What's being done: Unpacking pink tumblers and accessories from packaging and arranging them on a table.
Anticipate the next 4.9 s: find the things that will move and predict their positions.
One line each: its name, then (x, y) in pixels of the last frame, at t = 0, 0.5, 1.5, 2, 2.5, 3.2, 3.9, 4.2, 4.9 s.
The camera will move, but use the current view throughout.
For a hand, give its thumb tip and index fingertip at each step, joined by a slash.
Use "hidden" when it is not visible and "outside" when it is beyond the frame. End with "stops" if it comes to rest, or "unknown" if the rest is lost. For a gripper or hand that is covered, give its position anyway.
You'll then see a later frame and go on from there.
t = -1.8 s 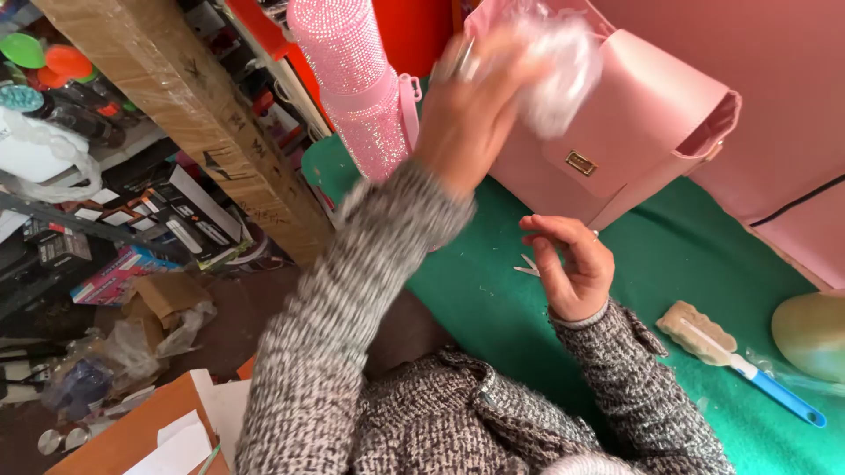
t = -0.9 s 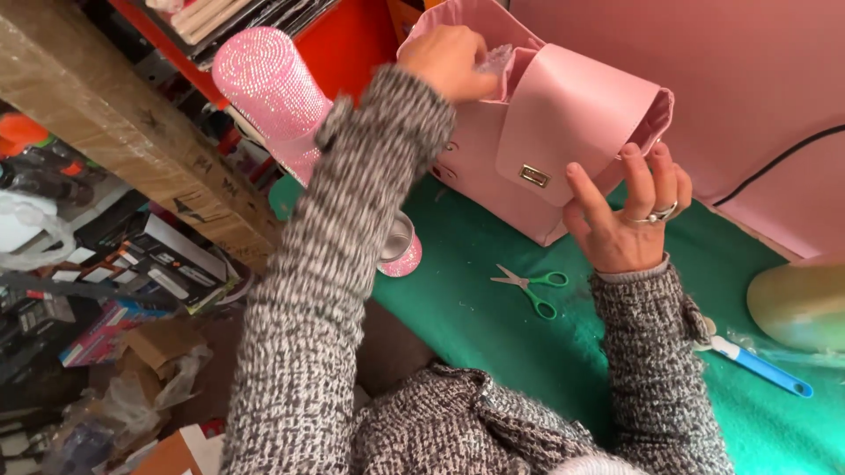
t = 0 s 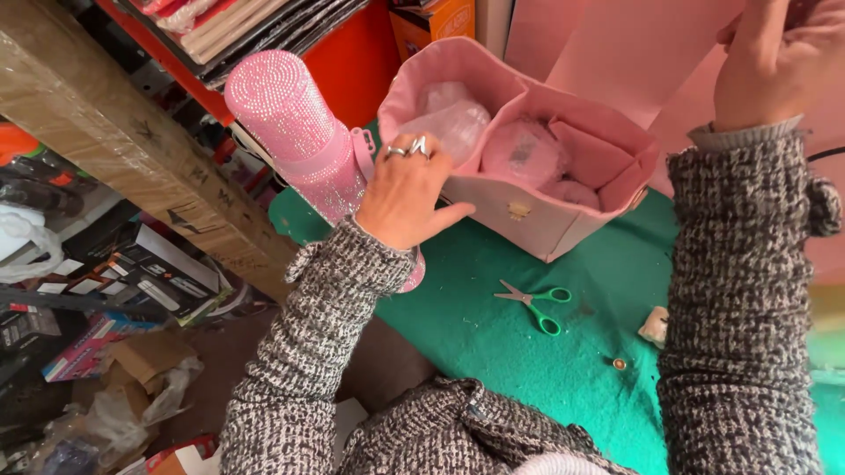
pink leather bag with flap: (522, 156) (543, 152) (552, 146) (548, 158) (598, 198) (462, 247) stops
large pink lidded tumbler: (523, 153) (523, 153) (590, 128) (553, 149) (500, 180) (432, 324) (443, 313) (442, 304) (437, 313)
large bubble wrap sleeve: (526, 153) (526, 153) (606, 121) (569, 152) (515, 198) (420, 331) (445, 364) (443, 354) (418, 375)
left hand: (468, 207)/(447, 163) (545, 119)/(550, 108) (540, 90)/(552, 77) unknown
right hand: outside/(739, 28) (747, 3)/(736, 0) (755, 0)/(731, 12) outside (655, 101)/(701, 53) (456, 345)/(463, 257) (449, 313)/(435, 272) (449, 317)/(442, 284) (465, 346)/(469, 247)

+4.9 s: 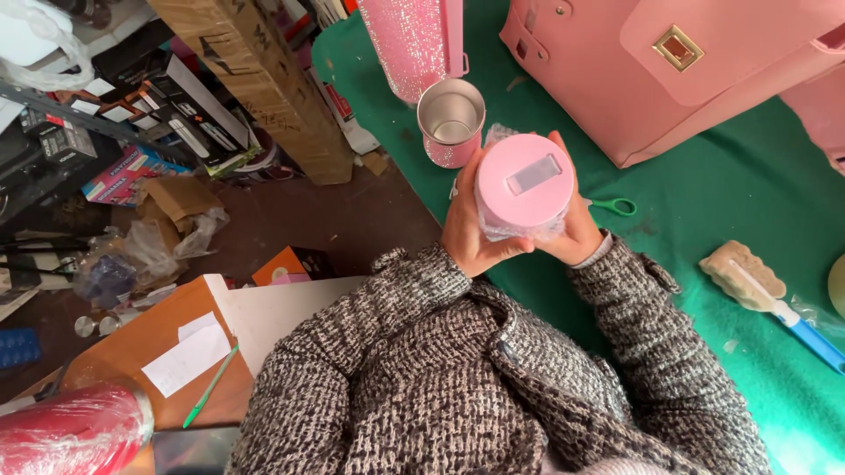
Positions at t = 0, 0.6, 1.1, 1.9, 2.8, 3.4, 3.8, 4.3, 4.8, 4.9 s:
pink leather bag with flap: (654, 59) (654, 59) (654, 59) (654, 59) (654, 59) (654, 59) outside outside outside outside
large pink lidded tumbler: (524, 186) (520, 195) (513, 204) (568, 160) (597, 175) stops
large bubble wrap sleeve: (518, 230) (514, 236) (507, 259) (479, 231) (459, 187) outside outside outside outside outside
left hand: (529, 256)/(473, 149) (522, 247)/(484, 171) (510, 252)/(514, 178) (455, 209)/(464, 198) (443, 179)/(449, 148) outside unknown
right hand: (528, 241)/(557, 137) (516, 274)/(510, 203) (546, 197)/(526, 78) (569, 200)/(608, 70) (497, 235)/(480, 246) (698, 125)/(761, 74) (793, 84)/(844, 14) outside outside outside

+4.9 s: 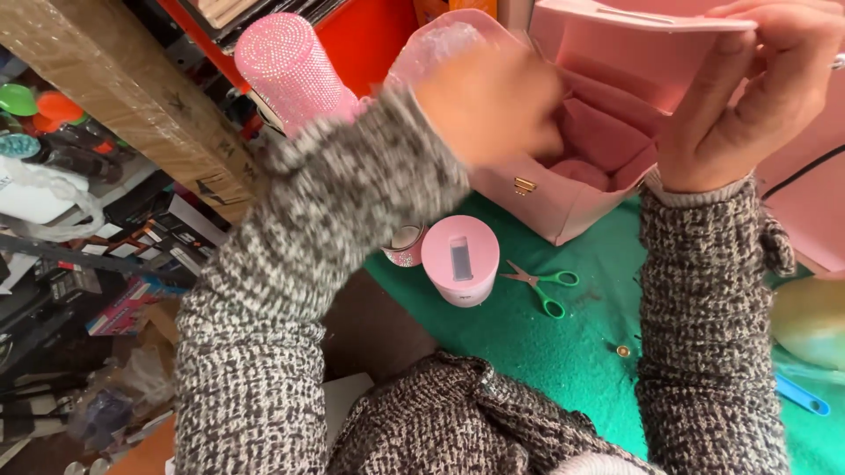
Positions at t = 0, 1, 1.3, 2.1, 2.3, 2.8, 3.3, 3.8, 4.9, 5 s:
pink leather bag with flap: (561, 145) (541, 129) (531, 150) (528, 141) (532, 144) (529, 147) (553, 136) (560, 146) (538, 131) (538, 131)
small pink lidded tumbler: (578, 174) hidden hidden hidden (573, 236) (579, 224) (572, 180) (619, 115) (356, 398) (362, 390)
small bubble wrap sleeve: (578, 174) hidden hidden hidden (573, 236) (579, 224) (572, 180) (612, 115) (343, 389) (346, 383)
left hand: (536, 133)/(531, 106) (585, 219)/(624, 172) (570, 232)/(580, 217) (573, 218)/(574, 203) (569, 215)/(570, 202) (583, 213)/(578, 209) (573, 165)/(583, 149) (598, 61)/(610, 41) (351, 271)/(376, 280) (346, 276)/(367, 283)
right hand: (747, 22)/(738, 29) (824, 64)/(818, 41) (836, 118)/(818, 75) (824, 131)/(770, 96) outside/(786, 117) outside/(774, 91) (781, 38)/(787, 11) (642, 125)/(729, 52) (434, 404)/(434, 299) (432, 396)/(435, 297)

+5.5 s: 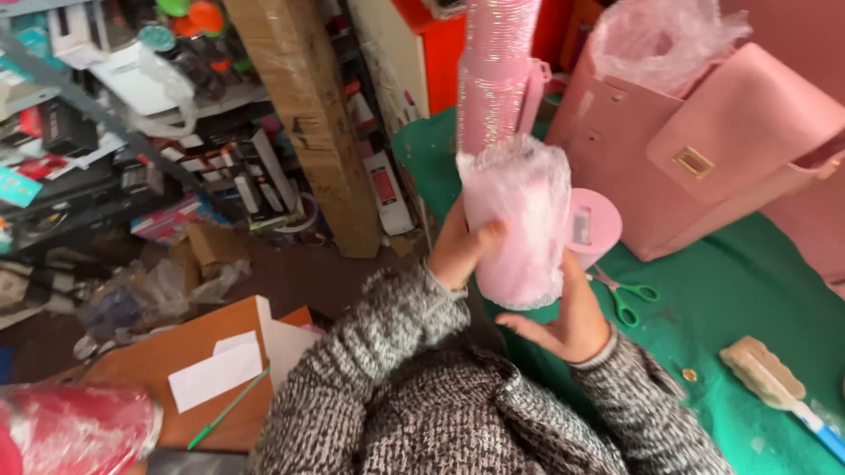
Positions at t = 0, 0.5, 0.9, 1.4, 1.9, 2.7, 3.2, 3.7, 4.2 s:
small pink lidded tumbler: (519, 224) (515, 213) (484, 217) (498, 224) (554, 218) (703, 195) (707, 191) (786, 196) outside
small bubble wrap sleeve: (518, 214) (524, 228) (471, 237) (481, 223) (489, 221) (471, 306) (467, 316) (624, 70) (643, 102)
left hand: (503, 231)/(509, 174) (504, 258)/(513, 196) (477, 266)/(453, 187) (465, 269)/(441, 165) (449, 210)/(450, 198) (469, 262)/(470, 274) (479, 331)/(486, 325) (606, 94)/(633, 50) (669, 87)/(664, 87)
right hand: (511, 313)/(555, 238) (556, 275)/(551, 258) (519, 278)/(537, 209) (521, 278)/(551, 186) (557, 281)/(607, 200) (772, 238)/(753, 172) (745, 232)/(780, 164) (825, 250)/outside outside

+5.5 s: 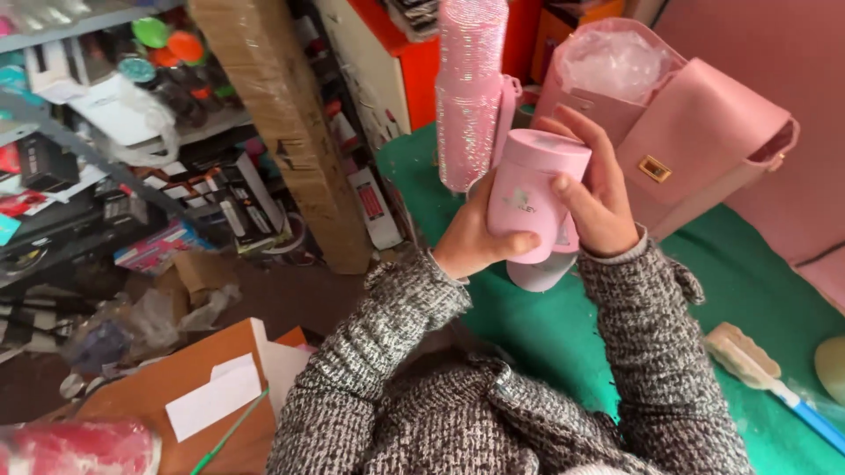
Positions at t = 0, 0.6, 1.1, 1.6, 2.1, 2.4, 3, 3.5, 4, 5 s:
small pink lidded tumbler: (535, 194) (496, 200) (483, 177) (486, 178) (486, 175) (479, 179) (466, 188) (472, 193) (477, 184) (457, 169)
left hand: (537, 238)/(529, 159) (500, 243)/(483, 164) (505, 230)/(456, 147) (509, 228)/(449, 147) (509, 226)/(450, 149) (504, 227)/(445, 154) (490, 235)/(439, 162) (488, 232)/(453, 159) (493, 227)/(457, 155) (483, 215)/(444, 152)
right hand: (554, 182)/(566, 110) (540, 184)/(528, 129) (523, 183)/(532, 143) (522, 184)/(537, 134) (522, 175)/(533, 133) (520, 171)/(525, 138) (496, 183)/(506, 146) (507, 174)/(511, 142) (516, 168)/(517, 144) (584, 203)/(592, 149)

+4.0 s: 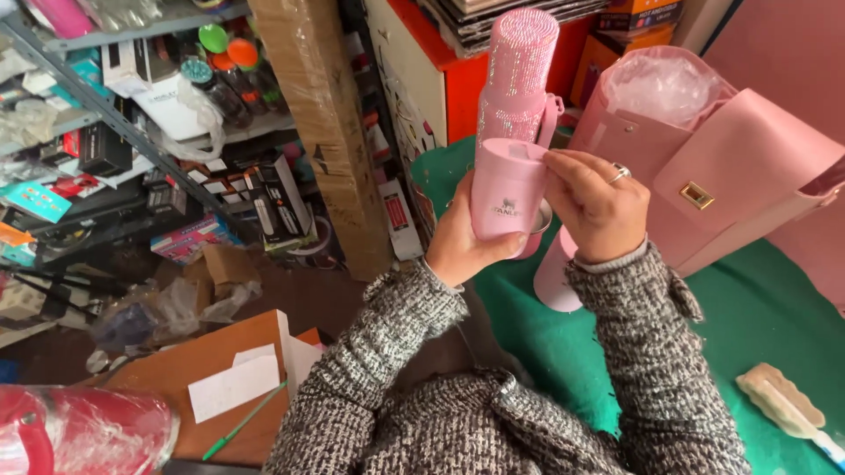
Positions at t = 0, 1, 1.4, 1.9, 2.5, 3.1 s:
large pink lidded tumbler: (557, 270) (557, 270) (579, 252) (600, 217) (601, 207) (601, 207)
small pink lidded tumbler: (508, 191) (488, 177) (492, 199) (475, 204) (461, 199) (470, 194)
pink rhinestone steel cup: (535, 231) (535, 231) (535, 231) (535, 231) (523, 196) (527, 192)
left hand: (521, 235)/(490, 164) (510, 223)/(477, 160) (506, 236)/(486, 181) (490, 239)/(467, 183) (478, 232)/(447, 185) (485, 227)/(460, 182)
right hand: (548, 179)/(551, 155) (613, 219)/(623, 167) (576, 277)/(602, 194) (595, 242)/(623, 169) (527, 236)/(520, 207) (522, 220)/(514, 198)

